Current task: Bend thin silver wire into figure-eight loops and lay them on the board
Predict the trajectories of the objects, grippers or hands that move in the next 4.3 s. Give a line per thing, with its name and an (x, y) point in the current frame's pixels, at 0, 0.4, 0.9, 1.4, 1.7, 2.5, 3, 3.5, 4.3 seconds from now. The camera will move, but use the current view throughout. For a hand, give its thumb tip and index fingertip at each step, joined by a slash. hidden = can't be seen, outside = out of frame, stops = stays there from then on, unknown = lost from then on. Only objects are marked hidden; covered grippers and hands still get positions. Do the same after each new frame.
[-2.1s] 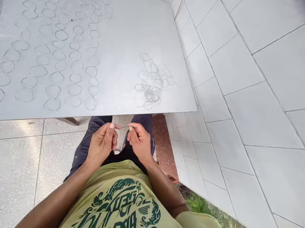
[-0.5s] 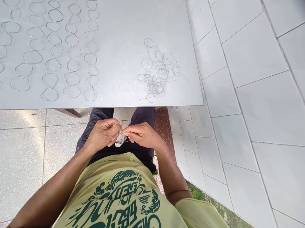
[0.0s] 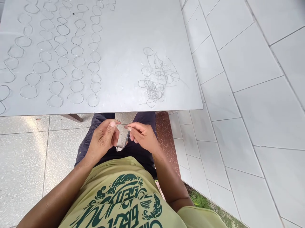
thin silver wire loop: (122, 125) (119, 125) (119, 128) (120, 132) (120, 132) (122, 133) (121, 130) (121, 133) (119, 129)
left hand: (115, 122)/(121, 124) (112, 118)/(118, 122) (113, 118)/(118, 124) (119, 122)/(121, 129) (118, 121)/(121, 128) (120, 129)/(120, 136) (118, 131)/(116, 138) (122, 134)/(116, 142) (124, 139)/(118, 132)
right hand: (129, 128)/(124, 130) (128, 126)/(123, 128) (125, 129)/(121, 132) (124, 134)/(125, 140) (123, 135)/(125, 140) (126, 126)/(125, 132) (126, 126)/(127, 126) (123, 128)/(125, 131) (121, 124)/(125, 127)

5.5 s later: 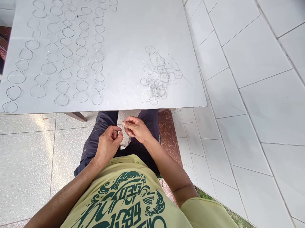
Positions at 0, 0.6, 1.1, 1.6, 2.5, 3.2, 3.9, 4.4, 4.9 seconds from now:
thin silver wire loop: (121, 126) (123, 124) (123, 125) (118, 124) (109, 30) (109, 15) stops
left hand: (121, 134)/(121, 131) (122, 126)/(122, 125) (121, 128)/(121, 132) (116, 124)/(118, 126) (106, 127)/(109, 129) (105, 126)/(107, 127) (108, 127)/(109, 127) stops
right hand: (121, 122)/(126, 125) (120, 118)/(125, 120) (126, 114)/(125, 121) (121, 127)/(124, 135) (112, 35)/(114, 35) (118, 19)/(121, 26) (170, 59)/(172, 56) unknown

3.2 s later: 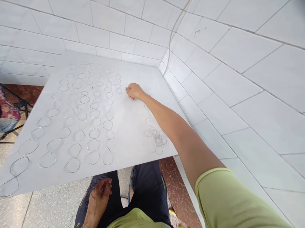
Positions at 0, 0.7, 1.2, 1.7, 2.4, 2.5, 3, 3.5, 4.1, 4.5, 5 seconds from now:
thin silver wire loop: hidden hidden hidden (183, 114) (202, 123) (193, 130) (153, 162) (138, 163) (138, 173) (139, 176) (137, 179)
left hand: (110, 182)/(111, 181) (112, 181)/(113, 180) (113, 179)/(112, 178) (112, 180)/(113, 179) (133, 193)/(130, 188) (147, 192)/(140, 180) (156, 168)/(155, 166) (146, 172)/(148, 175) (138, 172)/(136, 163) (137, 176)/(138, 171) (133, 181)/(135, 178)
right hand: (126, 89)/(127, 93) (166, 113)/(167, 111) unknown

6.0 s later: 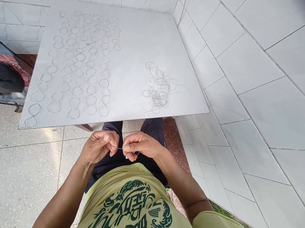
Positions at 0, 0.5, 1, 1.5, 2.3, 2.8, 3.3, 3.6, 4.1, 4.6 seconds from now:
thin silver wire loop: (120, 148) (119, 150) (121, 151) (120, 152) (122, 138) (122, 141) (127, 135) (123, 134) (126, 136) (126, 136)
left hand: (108, 136)/(116, 146) (111, 135)/(113, 149) (122, 137)/(113, 155) (125, 138)/(110, 151) (116, 127)/(118, 134) (122, 131)/(121, 139) (127, 137)/(127, 132) (124, 135)/(126, 134) (130, 141)/(128, 147) (129, 141)/(128, 145)
right hand: (124, 149)/(126, 155) (122, 150)/(126, 156) (122, 154)/(126, 159) (121, 154)/(125, 159) (130, 134)/(126, 139) (126, 141)/(124, 145) (131, 130)/(129, 136) (127, 135)/(127, 143) (128, 132)/(132, 135) (128, 131)/(131, 134)

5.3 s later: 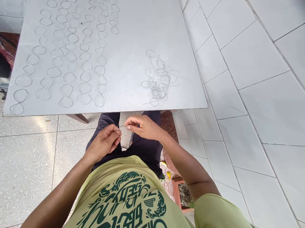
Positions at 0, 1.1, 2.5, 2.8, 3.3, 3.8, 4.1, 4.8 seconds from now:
left hand: (122, 130)/(118, 136) (120, 132)/(118, 135) (122, 124)/(119, 133) (117, 121)/(122, 128) (118, 125)/(122, 134) (119, 127)/(121, 135) (118, 126)/(120, 133) (122, 136)/(125, 140)
right hand: (128, 127)/(126, 128) (128, 136)/(130, 138) (123, 133)/(125, 136) (124, 131)/(125, 132) (129, 125)/(128, 117) (125, 122)/(122, 123) stops

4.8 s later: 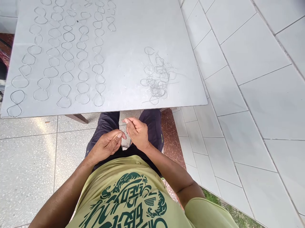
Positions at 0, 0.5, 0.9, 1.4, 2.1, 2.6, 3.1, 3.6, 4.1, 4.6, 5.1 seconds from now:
thin silver wire loop: (124, 128) (123, 120) (122, 121) (122, 122) (123, 126) (124, 128) (124, 126) (124, 114) (117, 103) (113, 50) (108, 37)
left hand: (121, 135)/(125, 139) (119, 125)/(123, 128) (118, 124)/(123, 125) (117, 127)/(122, 128) (124, 133)/(122, 136) (126, 133)/(124, 135) (126, 129)/(125, 130) (125, 126)/(124, 128) (123, 118)/(123, 118) (125, 131)/(130, 133) (117, 130)/(121, 134)
right hand: (126, 120)/(123, 122) (132, 114)/(128, 118) (129, 124)/(125, 116) (128, 124)/(124, 123) (126, 128)/(127, 129) (128, 127)/(130, 131) (127, 125)/(129, 128) (131, 107)/(129, 104) (119, 100)/(124, 105) (114, 46)/(119, 50) (111, 32)/(114, 34)

